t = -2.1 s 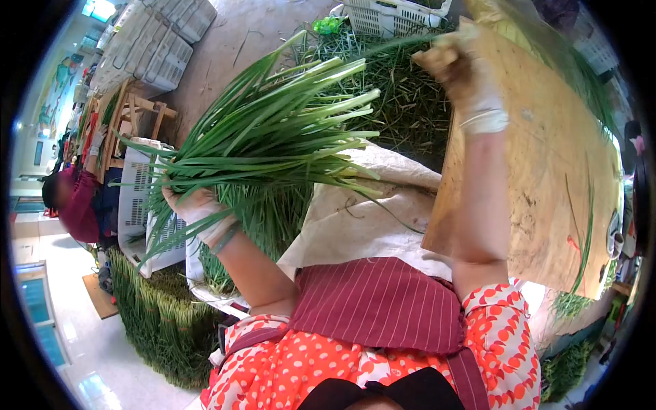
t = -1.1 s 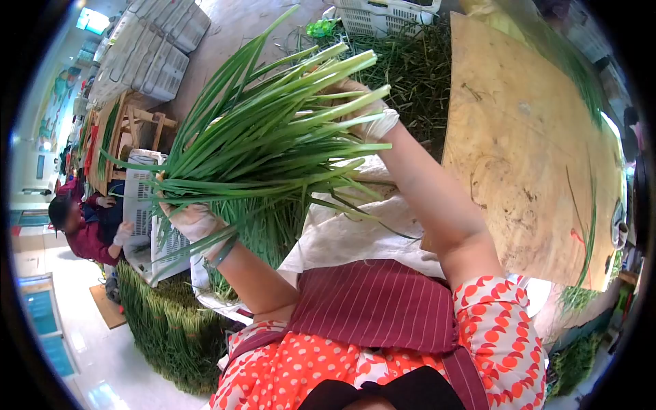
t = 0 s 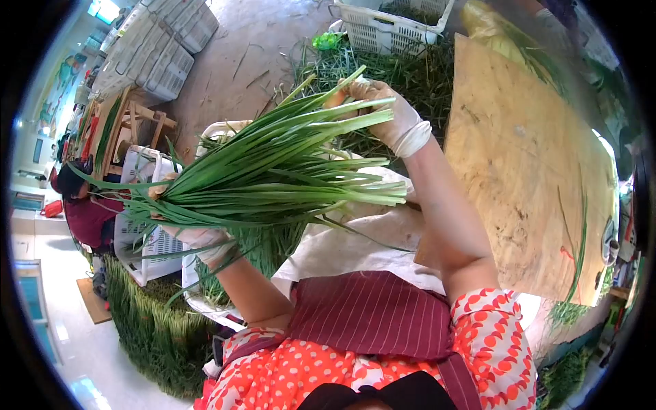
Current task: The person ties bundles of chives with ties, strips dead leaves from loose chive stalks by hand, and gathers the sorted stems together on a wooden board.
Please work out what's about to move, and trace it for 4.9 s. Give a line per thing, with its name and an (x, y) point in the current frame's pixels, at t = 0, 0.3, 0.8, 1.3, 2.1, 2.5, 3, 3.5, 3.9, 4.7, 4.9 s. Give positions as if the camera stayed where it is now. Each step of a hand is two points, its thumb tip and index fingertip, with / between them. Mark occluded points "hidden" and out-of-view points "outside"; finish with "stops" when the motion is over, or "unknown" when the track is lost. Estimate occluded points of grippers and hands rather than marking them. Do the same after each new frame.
large bunch of chives: (261, 169) (263, 173) (252, 178) (245, 176) (212, 104) (215, 54) (238, 24) (243, 28) (226, 37) (275, 9) (264, 10)
left hand: (155, 206)/(160, 190) (148, 209)/(152, 193) (143, 205)/(142, 185) (124, 229)/(122, 210) (102, 136)/(106, 116) (84, 72)/(95, 47) (107, 21)/(119, 8) (116, 7)/(125, 1) outside outside outside/(130, 0)
right hand: (338, 96)/(332, 97) (344, 103)/(325, 99) (337, 139)/(322, 122) (361, 110)/(348, 112) (363, 158)/(329, 148) (444, 123)/(435, 116) (275, 130)/(270, 120) (295, 191)/(281, 207) (489, 145)/(479, 160) (369, 167)/(362, 170) (435, 115)/(422, 93)

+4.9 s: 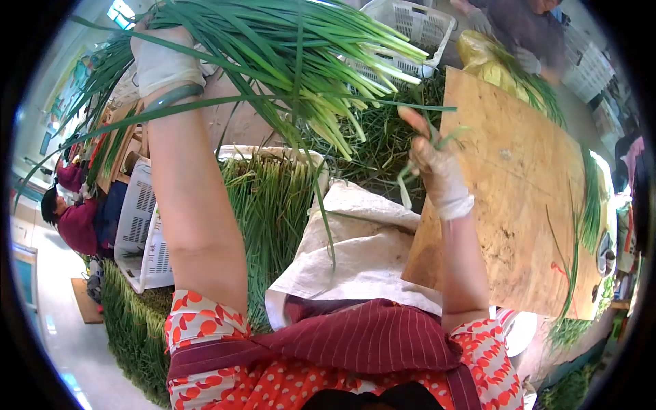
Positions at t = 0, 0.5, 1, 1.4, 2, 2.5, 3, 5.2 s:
large bunch of chives: (272, 46) (260, 67) (274, 90) (248, 78) (244, 53) (447, 34) (461, 171) (499, 192)
few stray chive leaves: (422, 159) (449, 119) (453, 117) (457, 176) (492, 131) (571, 190) hidden hidden
left hand: (180, 16)/(159, 21) (167, 49)/(165, 43) (185, 75)/(174, 58) (172, 51)/(159, 36) (145, 42)/(148, 31) outside (410, 124)/(418, 124) (498, 226)/(506, 222)
right hand: (407, 139)/(399, 121) (520, 133)/(495, 126) (512, 99)/(485, 98) (499, 170)/(497, 158) (479, 169)/(478, 168) (592, 204)/(588, 188) (588, 167)/(585, 152) (551, 185)/(555, 178)

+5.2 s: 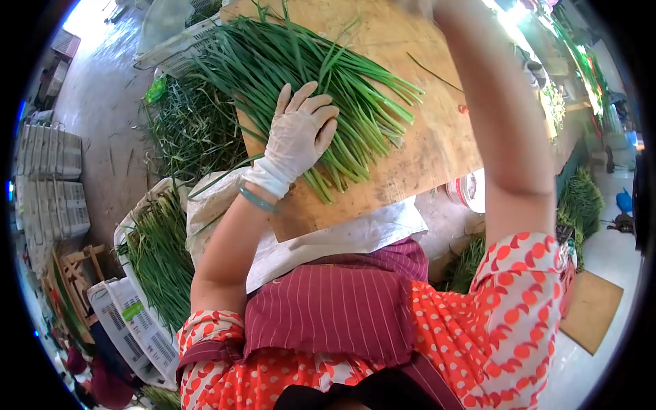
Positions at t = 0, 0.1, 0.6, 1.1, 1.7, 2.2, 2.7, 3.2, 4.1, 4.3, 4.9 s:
large bunch of chives: (302, 87) (301, 84) (306, 84) (306, 84) (306, 85) (286, 103) (309, 64) (329, 57) (315, 97) (321, 96) (311, 93)
left hand: (331, 122)/(340, 110) (340, 121)/(350, 105) (349, 139)/(350, 131) (348, 136)/(361, 123) (346, 133)/(361, 117) (277, 167)/(274, 144) (326, 161)/(323, 129) (234, 130)/(232, 122) (328, 110)/(263, 94) (332, 115)/(273, 75) (316, 135)/(258, 107)
right hand: (346, 31)/(355, 19) (374, 73)/(376, 57) (397, 107)/(400, 81) (380, 131)/(380, 128) outside (321, 158)/(350, 86) (360, 124)/(374, 74) (378, 111)/(369, 106) (376, 112)/(372, 98) (427, 126)/(416, 121) (299, 32)/(289, 13)

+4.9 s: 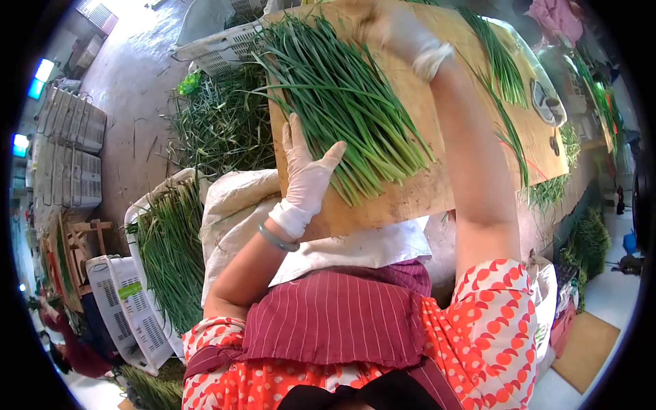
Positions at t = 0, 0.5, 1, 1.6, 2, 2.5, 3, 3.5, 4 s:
large bunch of chives: (343, 108) (340, 102) (301, 127) (321, 66) (341, 118) (344, 120) (341, 120) (349, 118) (349, 116)
left hand: (343, 147)/(294, 113) (312, 122)/(292, 115) (298, 109)/(303, 107) (343, 80)/(322, 48) (341, 101)/(333, 99) (324, 113)/(324, 106) (315, 116)/(319, 114) stops
right hand: (342, 51)/(334, 33) (376, 71)/(394, 76) (288, 141)/(298, 110) (308, 101)/(335, 53) (346, 120)/(367, 100) (372, 170)/(376, 153) (371, 158)/(377, 155) (375, 53)/(375, 32) (522, 172)/(527, 174)

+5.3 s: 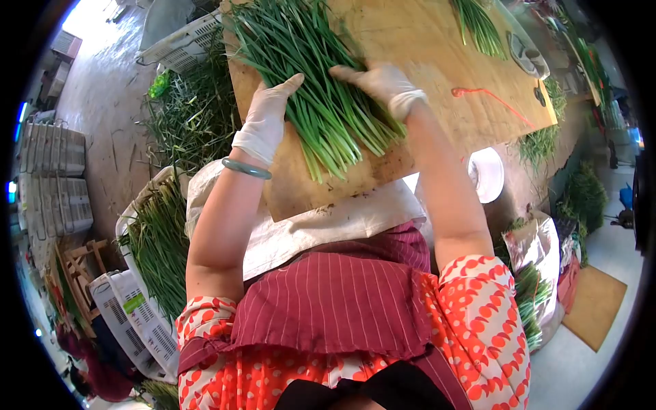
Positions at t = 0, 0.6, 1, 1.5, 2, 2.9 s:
large bunch of chives: (313, 87) (299, 54) outside (501, 52) (405, 66) (451, 76)
left hand: (299, 72)/(290, 69) (314, 51)/(292, 27) (365, 39)/(342, 5) (511, 64)/(499, 51) (415, 69)/(414, 68) (453, 86)/(448, 95)
right hand: (341, 82)/(355, 72) (282, 99)/(319, 31) (327, 66)/(362, 11) (496, 82)/(501, 59) (421, 104)/(419, 75) (458, 104)/(466, 83)

